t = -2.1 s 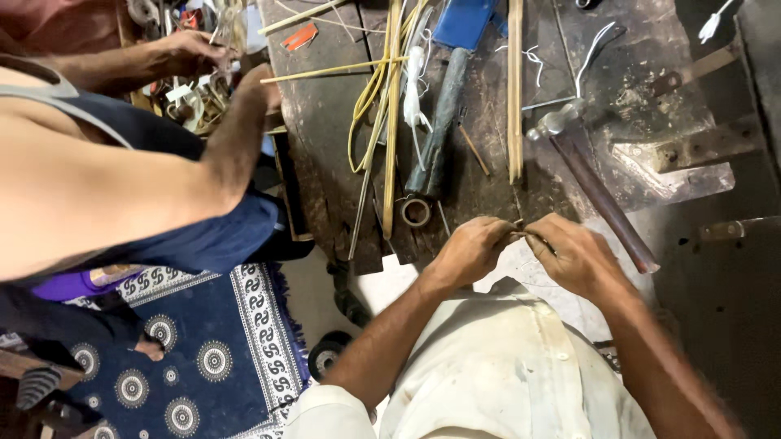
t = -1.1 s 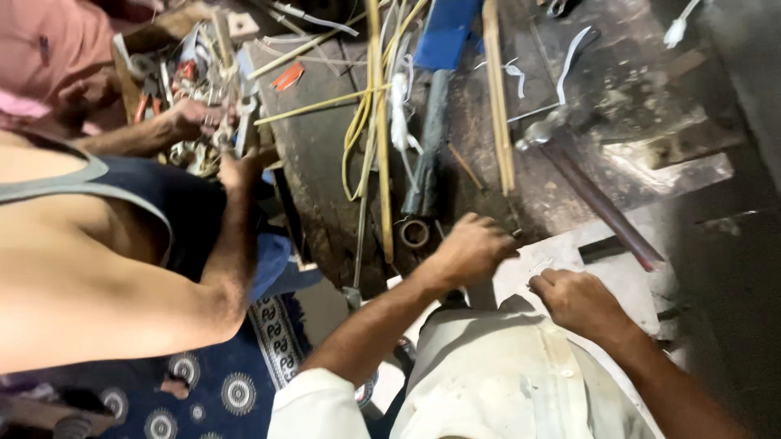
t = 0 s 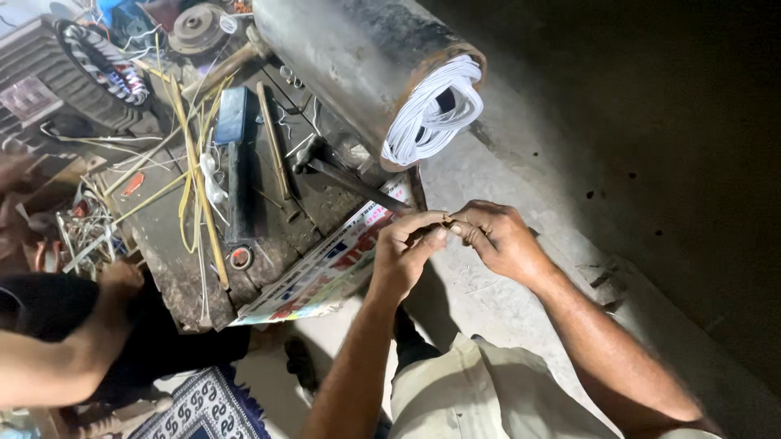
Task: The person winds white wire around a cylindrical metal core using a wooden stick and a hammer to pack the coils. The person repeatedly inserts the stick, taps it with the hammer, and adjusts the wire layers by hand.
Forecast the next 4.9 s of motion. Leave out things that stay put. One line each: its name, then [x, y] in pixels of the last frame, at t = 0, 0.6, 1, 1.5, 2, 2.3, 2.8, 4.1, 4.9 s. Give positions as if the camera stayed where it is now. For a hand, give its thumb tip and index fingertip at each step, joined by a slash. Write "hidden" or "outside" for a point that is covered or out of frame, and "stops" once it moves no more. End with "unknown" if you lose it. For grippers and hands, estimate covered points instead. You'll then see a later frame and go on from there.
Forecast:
metal stator cylinder with white windings: [360, 67] [360, 67] [360, 67] [360, 67] [360, 67] [360, 67] [369, 90] [376, 86] [375, 64]
small bamboo wedge: [448, 221] [427, 227] [417, 211] hidden hidden hidden hidden hidden hidden
left hand: [441, 233]/[446, 219] [415, 224]/[424, 228] [405, 215]/[412, 212] [399, 212]/[402, 212] [317, 98]/[319, 99] outside outside [326, 6]/outside [302, 14]/[303, 17]
right hand: [454, 228]/[454, 227] [442, 238]/[436, 221] [439, 220]/[435, 210] [429, 157]/[431, 142] [427, 146]/[429, 136] [427, 155]/[432, 143] [437, 151]/[436, 145] [445, 168]/[441, 140] [451, 156]/[452, 144]

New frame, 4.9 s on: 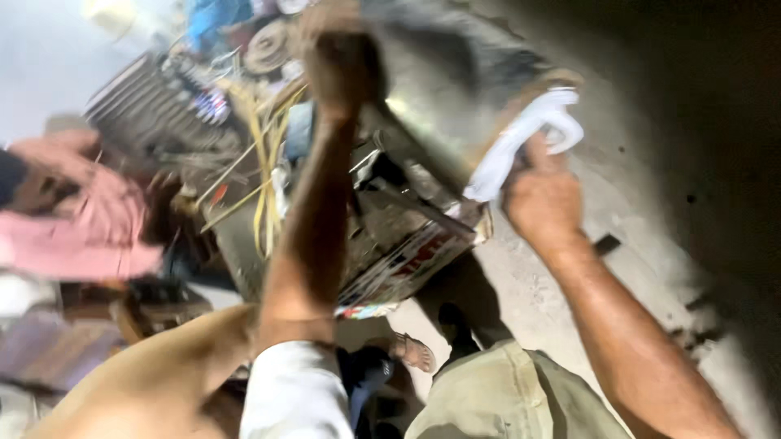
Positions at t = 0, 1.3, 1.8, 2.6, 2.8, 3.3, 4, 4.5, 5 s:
long flat wooden stick: hidden [327, 169] [413, 252] [624, 245] [620, 241] [597, 241] [590, 237] [582, 240] [606, 257]
left hand: [354, 32]/[355, 34] [356, 220]/[355, 209] [477, 306]/[471, 285] [588, 244]/[565, 244] [598, 230]/[589, 223] [591, 191]/[545, 191] [581, 192]/[541, 188] stops
right hand: [510, 173]/[512, 159] [466, 281]/[465, 264] [521, 340]/[507, 320] outside/[780, 334] [727, 337]/[739, 311] [692, 319]/[702, 300] [675, 315]/[690, 303] [666, 318]/[676, 289] [757, 345]/[767, 312]

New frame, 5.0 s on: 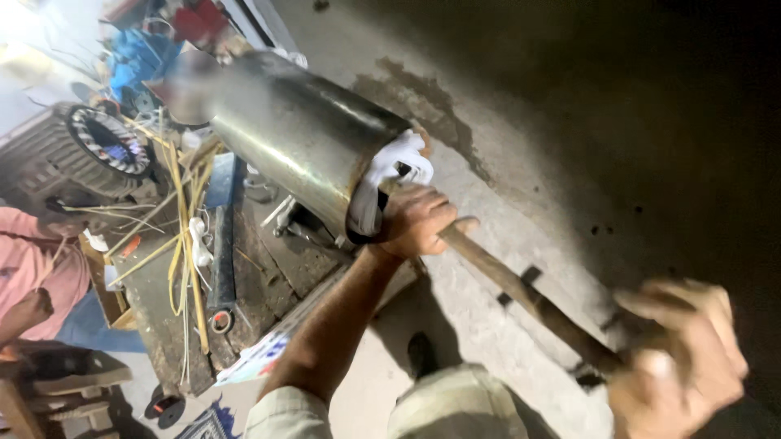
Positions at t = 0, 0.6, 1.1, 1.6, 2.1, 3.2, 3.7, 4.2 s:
long flat wooden stick: [506, 280] [506, 276] [497, 272] [485, 265] [482, 258] [478, 275] [480, 262] [485, 257]
left hand: [479, 222]/[446, 222] [483, 220]/[455, 221] [472, 220]/[445, 223] [463, 215]/[437, 216] [458, 206]/[431, 210] [463, 221]/[434, 219] [469, 215]/[434, 217] [471, 217]/[443, 217]
right hand: [612, 351]/[621, 320] [636, 376]/[634, 335] [651, 367]/[638, 319] [627, 358]/[599, 320] [627, 324]/[622, 307] [557, 369]/[578, 309] [532, 322]/[538, 301] [536, 318]/[552, 285]

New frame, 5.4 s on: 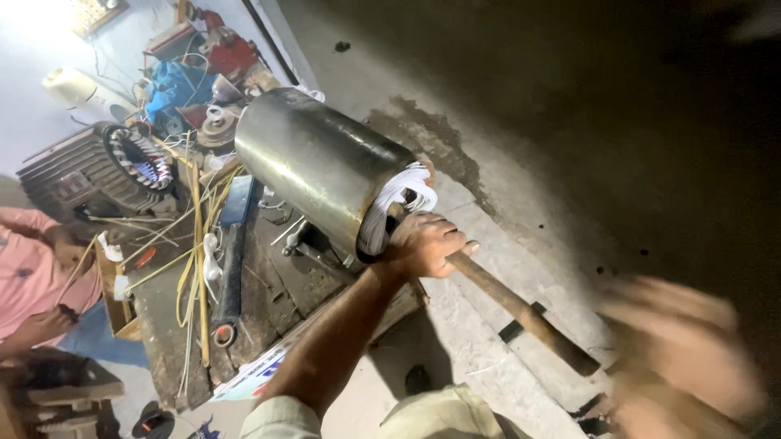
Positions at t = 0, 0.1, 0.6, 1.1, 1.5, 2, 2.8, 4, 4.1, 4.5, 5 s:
metal stator cylinder with white windings: [327, 168] [327, 168] [327, 168] [327, 168] [327, 168] [327, 168] [327, 168] [327, 168] [327, 168] [352, 169] [355, 173]
long flat wooden stick: [498, 290] [498, 297] [496, 301] [499, 378] [404, 332] [282, 285] [300, 263] stops
small bamboo wedge: hidden hidden hidden hidden hidden [289, 306] [325, 326] hidden hidden [426, 306] [396, 335]
left hand: [471, 248]/[455, 247] [471, 245]/[455, 246] [471, 254]/[466, 251] [455, 358]/[461, 347] [297, 332]/[288, 324] [288, 313]/[286, 306] [325, 326]/[329, 325] [409, 274]/[354, 252] [406, 242]/[343, 221] [368, 249]/[316, 216] [347, 245]/[318, 208]
right hand: [623, 359]/[564, 292] [636, 370]/[577, 303] [549, 394]/[552, 339] [567, 415]/[560, 391] [465, 385]/[470, 364] [336, 316]/[335, 291] [329, 333]/[329, 325] [464, 301]/[463, 293] [454, 301]/[454, 290] [433, 315]/[435, 306] [402, 347]/[406, 341]

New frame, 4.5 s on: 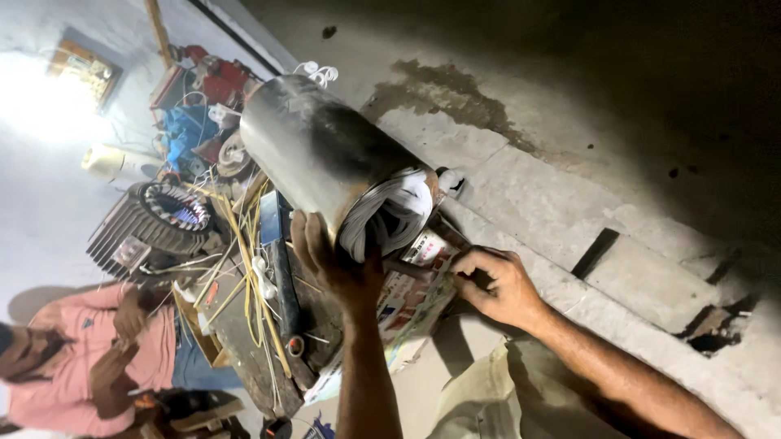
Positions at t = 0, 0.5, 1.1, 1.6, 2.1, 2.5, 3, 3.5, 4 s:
metal stator cylinder with white windings: [336, 161] [346, 153] [330, 139] [332, 137] [355, 135] [355, 156] [326, 161] [329, 167] [264, 175]
small bamboo wedge: [451, 273] [429, 308] [449, 306] [441, 303] [389, 338] [357, 312] [329, 290] [300, 303] hidden
left hand: [374, 234]/[314, 217] [353, 236]/[316, 209] [334, 221]/[282, 188] [269, 221]/[265, 183] [266, 105]/[273, 90] [281, 103]/[298, 87] [246, 131]/[269, 115] [263, 88]/[284, 109] [342, 85]/[339, 92]
right hand: [461, 280]/[460, 271] [438, 318]/[441, 311] [455, 314]/[460, 311] [451, 312]/[457, 311] [393, 350]/[402, 339] [362, 322]/[370, 314] [338, 302]/[339, 290] [307, 314]/[311, 302] [294, 307]/[289, 297]

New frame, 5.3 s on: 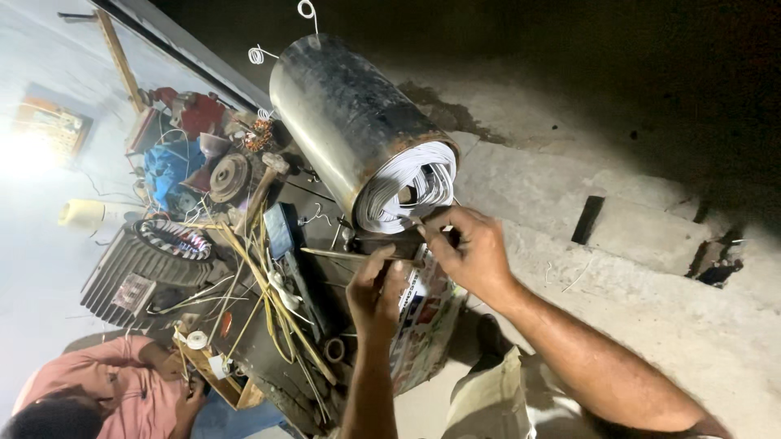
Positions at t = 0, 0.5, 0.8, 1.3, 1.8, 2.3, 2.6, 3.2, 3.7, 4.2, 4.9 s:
metal stator cylinder with white windings: [361, 132] [361, 132] [361, 132] [354, 134] [351, 147] [351, 153] [359, 152] [358, 151] [350, 148] [346, 146] [338, 151]
small bamboo wedge: [416, 222] [405, 259] [401, 263] [419, 231] [435, 229] [420, 213] [418, 190] hidden hidden hidden [409, 193]
left hand: [395, 267]/[391, 251] [394, 263]/[400, 255] [390, 260]/[398, 257] [364, 194]/[355, 163] [360, 162]/[356, 129] [361, 155]/[360, 127] [362, 151]/[366, 134] [359, 139]/[354, 123] [356, 139]/[350, 120] [361, 138]/[355, 118] [349, 133]/[348, 118]
right hand: [429, 232]/[433, 232] [419, 265]/[413, 254] [416, 269]/[408, 257] [429, 243]/[433, 234] [442, 235]/[443, 225] [439, 222]/[436, 210] [436, 202]/[435, 192] [409, 189]/[410, 192] [411, 192]/[410, 193] [412, 197]/[404, 180] [423, 198]/[417, 189]

